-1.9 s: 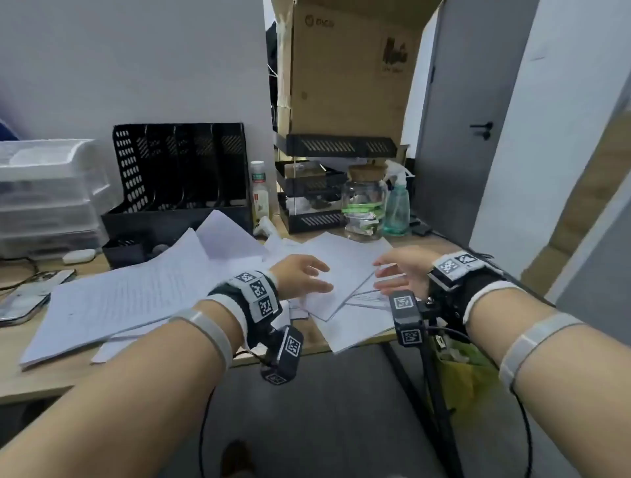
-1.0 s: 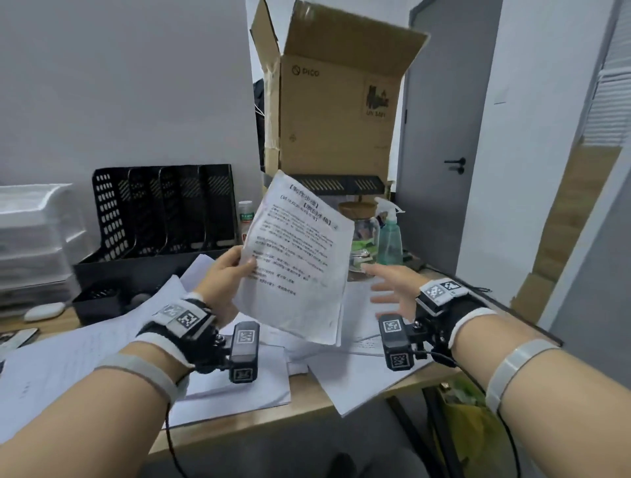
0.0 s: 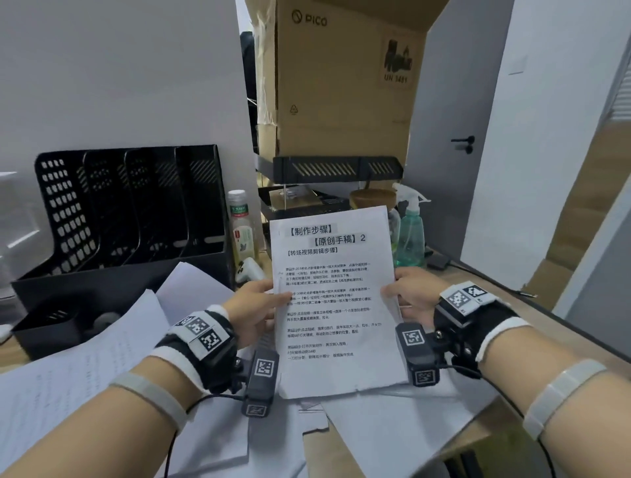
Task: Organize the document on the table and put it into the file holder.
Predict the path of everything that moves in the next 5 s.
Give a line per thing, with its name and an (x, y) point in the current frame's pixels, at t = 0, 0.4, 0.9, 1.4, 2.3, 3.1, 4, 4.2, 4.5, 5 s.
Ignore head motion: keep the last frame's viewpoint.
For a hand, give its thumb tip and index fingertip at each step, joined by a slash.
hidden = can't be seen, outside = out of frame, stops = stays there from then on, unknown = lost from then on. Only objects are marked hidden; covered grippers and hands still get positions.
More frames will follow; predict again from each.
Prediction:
printed document with bold Chinese headings: (337, 301) (258, 263) (262, 269) (239, 264) (235, 266) (248, 262) (258, 276) (251, 271) (240, 257) (272, 249)
notes sheet with pink highlights: (380, 347) (380, 347) (380, 347) (347, 343) (399, 272) (417, 329) (417, 329) (417, 329) (417, 329) hidden
creased sheet with yellow highlights: (399, 429) (399, 429) (399, 429) (399, 429) (399, 429) (375, 439) (407, 297) (435, 300) (406, 358) (406, 331)
left hand: (289, 295)/(297, 290) (226, 293)/(228, 279) (236, 308)/(237, 294) (220, 313)/(224, 302) (214, 311)/(216, 309) (222, 315)/(223, 307) (235, 316)/(238, 311) (226, 303)/(222, 297) (204, 294)/(208, 278) (181, 318)/(188, 302)
right hand: (386, 296)/(373, 289) (428, 341)/(425, 320) (381, 377)/(381, 322) (407, 344)/(392, 342) (471, 283)/(462, 286) outside/(339, 392) (511, 221)/(493, 227) (545, 269)/(535, 263) (399, 307)/(408, 272) (323, 277)/(314, 274)

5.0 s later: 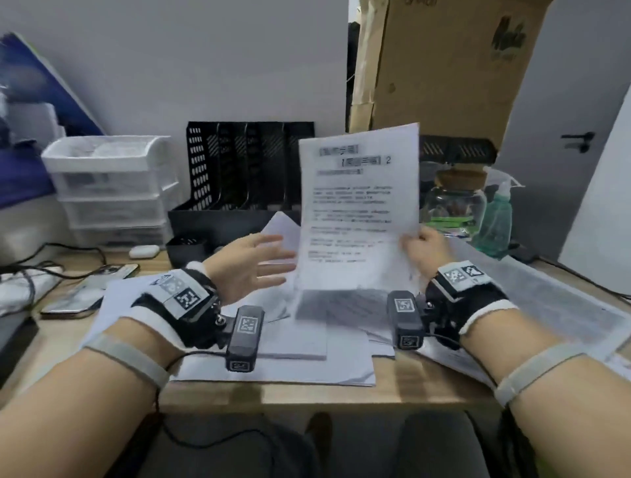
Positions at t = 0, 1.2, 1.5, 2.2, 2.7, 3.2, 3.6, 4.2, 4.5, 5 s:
printed document with bold Chinese headings: (358, 209) (329, 232) (320, 235) (237, 213) (272, 184) (272, 244) (247, 189) (143, 125) (170, 121) (193, 126)
handwritten paper sheets: (133, 301) (203, 307) (198, 309) (179, 271) (185, 159) hidden hidden hidden hidden hidden
left hand: (284, 248)/(288, 240) (136, 346)/(115, 318) (136, 348)/(89, 332) (143, 185)/(150, 175) (203, 186)/(219, 194) (221, 224)/(221, 216) (242, 235)/(247, 225) (122, 150)/(130, 157) (147, 144)/(154, 144) (175, 154)/(183, 155)
right hand: (400, 240)/(392, 237) (358, 266)/(351, 250) (353, 266)/(346, 249) (289, 184)/(288, 190) (315, 193)/(313, 181) (304, 206)/(305, 199) (299, 175)/(288, 177) (231, 166)/(231, 169) (230, 176)/(228, 179) (238, 182)/(234, 186)

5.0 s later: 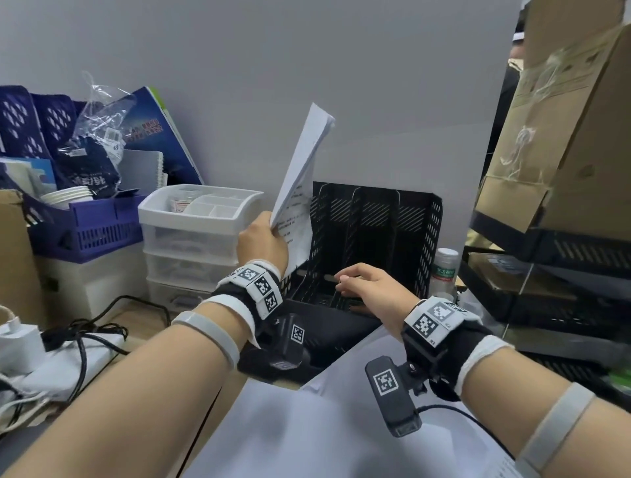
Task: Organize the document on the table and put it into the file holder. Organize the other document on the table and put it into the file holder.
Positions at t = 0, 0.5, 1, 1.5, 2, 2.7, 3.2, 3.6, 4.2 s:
printed document with bold Chinese headings: (299, 197) (298, 222) (289, 267) stops
labor contract with title page: (315, 439) (315, 439) (315, 439) (315, 439) (293, 437) (302, 441) (280, 429) (289, 410) (408, 340)
left hand: (271, 226)/(279, 226) (295, 257)/(296, 251) (258, 294)/(258, 285) outside outside outside outside (226, 450)/(242, 425) (347, 456)/(351, 416)
right hand: (342, 274)/(334, 276) (347, 281)/(335, 285) (360, 389)/(350, 387) outside outside outside outside outside (493, 420)/(474, 389)

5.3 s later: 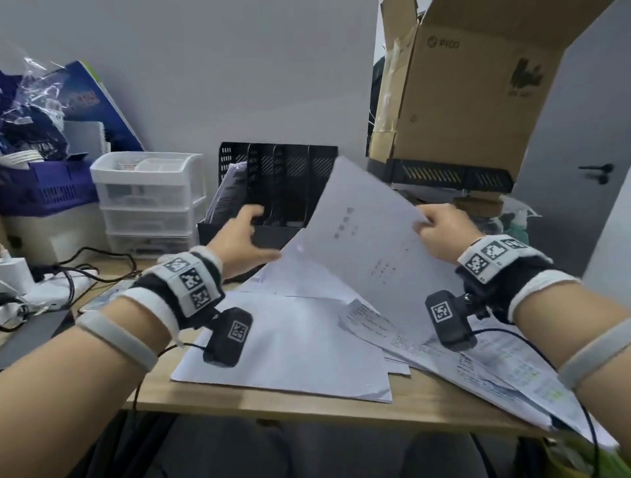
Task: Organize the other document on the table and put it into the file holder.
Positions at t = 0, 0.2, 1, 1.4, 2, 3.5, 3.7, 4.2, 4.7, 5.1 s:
labor contract with title page: (380, 246) (403, 232) (375, 248) (350, 264) (373, 242) (371, 245) (370, 249) (377, 258) (364, 256) (342, 262)
printed form sheets: (291, 345) (291, 345) (311, 364) (331, 377) (306, 342) (250, 314) (258, 329) (295, 323) (297, 303) (309, 251)
left hand: (282, 256)/(266, 216) (254, 315)/(242, 287) (233, 327)/(222, 324) (265, 335)/(242, 333) (241, 292)/(238, 289) (174, 325)/(160, 335) (187, 331)/(177, 333) (273, 323)/(245, 296) (253, 272)/(251, 270) (267, 249)/(281, 237)
right hand: (422, 228)/(415, 238) (451, 227)/(442, 222) (406, 256)/(403, 249) (380, 266)/(378, 261) (399, 254)/(400, 251) (397, 255)/(394, 250) (399, 259)/(398, 257) (402, 276)/(397, 278) (390, 273)/(385, 266) (375, 276)/(370, 272)

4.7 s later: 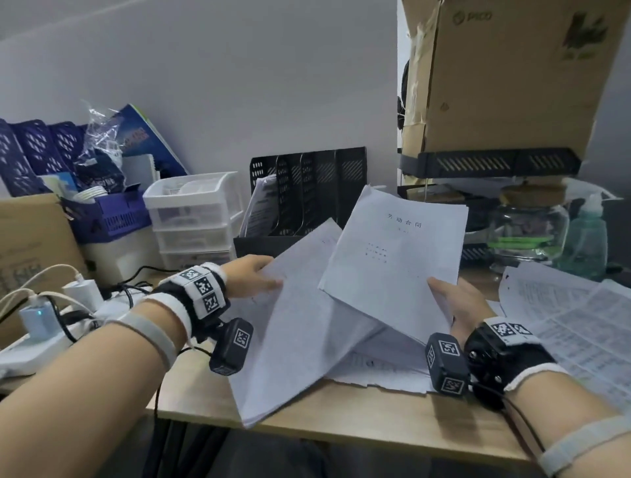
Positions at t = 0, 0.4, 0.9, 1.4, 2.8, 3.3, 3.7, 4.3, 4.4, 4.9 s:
labor contract with title page: (396, 261) (373, 269) (382, 268) (395, 263) (376, 285) (387, 275) (383, 268) (364, 263) (360, 237) (360, 236)
printed form sheets: (296, 325) (300, 269) (336, 231) (345, 215) hidden hidden hidden hidden hidden hidden
stapled white paper sheets: (316, 266) (316, 266) (316, 266) (316, 266) (363, 219) (326, 231) (312, 258) (298, 226) (289, 195) hidden
left hand: (282, 284)/(281, 281) (293, 260)/(306, 247) (291, 298)/(286, 298) (259, 337)/(244, 323) (317, 165)/(328, 157) (310, 275)/(312, 296) (303, 281)/(314, 282) (324, 279)/(328, 253) (318, 255)/(319, 227) (326, 274)/(334, 269)
right hand: (428, 278)/(422, 271) (410, 282)/(405, 278) (414, 294)/(414, 287) (418, 286)/(422, 280) (431, 268)/(419, 272) (415, 296)/(410, 288) (422, 279)/(419, 267) (409, 272)/(409, 243) (407, 251)/(402, 232) (389, 263)/(397, 249)

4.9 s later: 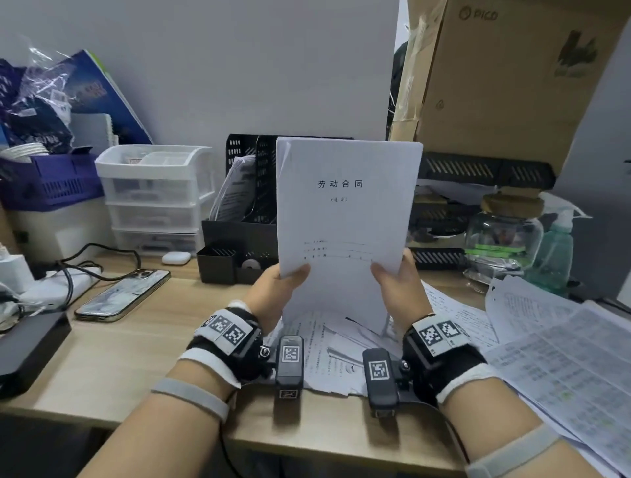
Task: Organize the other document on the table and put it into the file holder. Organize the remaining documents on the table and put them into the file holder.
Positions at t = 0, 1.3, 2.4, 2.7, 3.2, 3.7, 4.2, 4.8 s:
labor contract with title page: (345, 232) (275, 128) (263, 186) stops
exam paper with pictures: (330, 357) (330, 357) (330, 357) (330, 357) (285, 321) (261, 248) (319, 181) (285, 164)
left hand: (304, 269)/(313, 264) (263, 205)/(254, 172) (278, 277)/(270, 281) (265, 306)/(255, 305) (246, 298)/(266, 294) (241, 175)/(250, 173) (291, 237)/(278, 220) (278, 204)/(283, 217)
right hand: (373, 263)/(381, 248) (280, 141)/(275, 126) (328, 274)/(320, 271) (326, 324)/(317, 317) (332, 303)/(331, 284) (326, 232)/(319, 239) (371, 209)/(360, 197) (321, 168)/(349, 160)

